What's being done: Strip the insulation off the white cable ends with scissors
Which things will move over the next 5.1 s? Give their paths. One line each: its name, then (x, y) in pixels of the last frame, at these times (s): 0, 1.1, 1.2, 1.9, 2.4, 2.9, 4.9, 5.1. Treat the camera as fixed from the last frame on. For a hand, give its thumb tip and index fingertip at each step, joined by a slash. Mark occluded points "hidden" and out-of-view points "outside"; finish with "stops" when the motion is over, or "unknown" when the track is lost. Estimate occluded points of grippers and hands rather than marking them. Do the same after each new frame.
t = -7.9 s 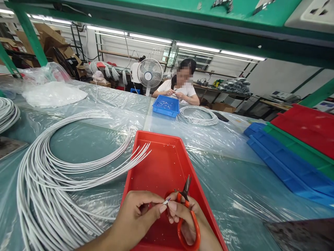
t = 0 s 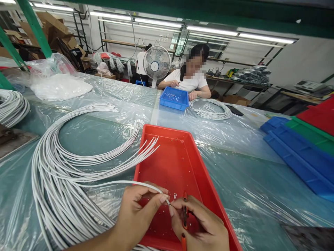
orange-handled scissors: (185, 220) (190, 222) (191, 222) (186, 224) (192, 222) (180, 221) (170, 227) (173, 226)
single white cable: (144, 184) (142, 177) (142, 174) stops
left hand: (165, 193)/(169, 197) (166, 190)/(168, 199) (166, 189)/(167, 199) (168, 187)/(166, 198) (164, 184)/(163, 194) (166, 184)/(160, 197) (166, 185)/(160, 201) (165, 184)/(161, 202)

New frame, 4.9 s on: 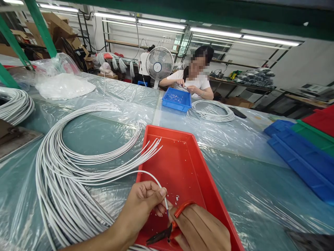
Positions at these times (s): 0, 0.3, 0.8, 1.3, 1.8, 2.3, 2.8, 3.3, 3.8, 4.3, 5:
orange-handled scissors: (173, 229) (177, 228) (189, 226) (208, 224) (207, 221) (200, 224) (189, 222) (198, 219) (208, 215) (205, 214) (199, 206)
single white cable: (145, 172) (145, 172) (146, 178) (128, 197) (176, 201) (178, 204) (177, 203) (175, 200) (179, 205) (180, 210) (168, 194)
left hand: (170, 186)/(164, 202) (170, 186)/(165, 203) (170, 190)/(166, 204) (173, 213)/(185, 206) (178, 201)/(179, 209) (179, 204)/(182, 214) (179, 204)/(184, 222) (175, 196)/(178, 213) (183, 206)/(185, 219) (184, 209)/(187, 229) (170, 190)/(173, 208)
right hand: (179, 218)/(170, 217) (179, 216)/(170, 217) (182, 215)/(172, 218) (190, 213)/(188, 211) (185, 205)/(185, 200) (187, 209)/(185, 212) (189, 211)/(184, 213) unknown

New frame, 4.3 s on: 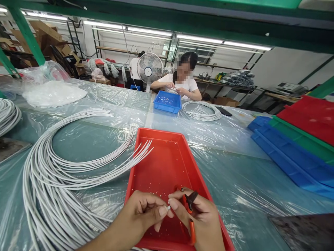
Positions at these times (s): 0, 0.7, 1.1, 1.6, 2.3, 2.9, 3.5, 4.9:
orange-handled scissors: (189, 209) (186, 202) (176, 203) (175, 202) (175, 203) (189, 205) (185, 202) (179, 216)
single white cable: (168, 208) (157, 193) (157, 194) (157, 194) (158, 195) (162, 197) (167, 207) (164, 204)
left hand: (171, 206)/(175, 224) (159, 189)/(162, 206) (158, 189)/(157, 211) (160, 190)/(160, 212) (160, 190)/(160, 215) (166, 199)/(166, 204) (168, 208)/(173, 218) (161, 207)/(169, 211)
right hand: (168, 203)/(170, 206) (175, 193)/(180, 190) (174, 198)/(178, 197) (172, 198)/(176, 198) (172, 199)/(178, 201) (169, 199)/(170, 199) (166, 199)/(173, 210) (171, 208)/(169, 214)

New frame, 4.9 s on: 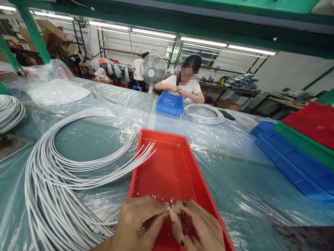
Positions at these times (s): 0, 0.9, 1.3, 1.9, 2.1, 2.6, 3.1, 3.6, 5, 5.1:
orange-handled scissors: (184, 221) (186, 224) (184, 218) (181, 212) (181, 210) (180, 210) (181, 218) (192, 218) (202, 213) (197, 212)
single white cable: (169, 208) (168, 209) (167, 205) (164, 203) (163, 203) (163, 203) (163, 202) (169, 210) (147, 192) (144, 191)
left hand: (165, 211)/(173, 216) (163, 210)/(171, 215) (167, 209)/(172, 213) (166, 206)/(170, 211) (166, 206)/(168, 212) (165, 205)/(168, 213) (162, 205)/(167, 210) (164, 213)/(171, 215) (169, 203)/(178, 207) (165, 197)/(172, 200)

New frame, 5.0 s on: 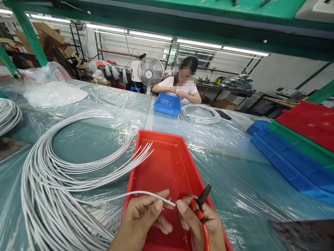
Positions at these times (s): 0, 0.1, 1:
orange-handled scissors: (198, 211) (192, 210) (182, 210)
single white cable: (144, 192) (141, 191) (137, 182)
left hand: (166, 202)/(175, 206) (162, 197)/(168, 199) (160, 193)/(161, 204)
right hand: (176, 201)/(181, 218) (172, 203)/(176, 220) (163, 207)/(161, 216)

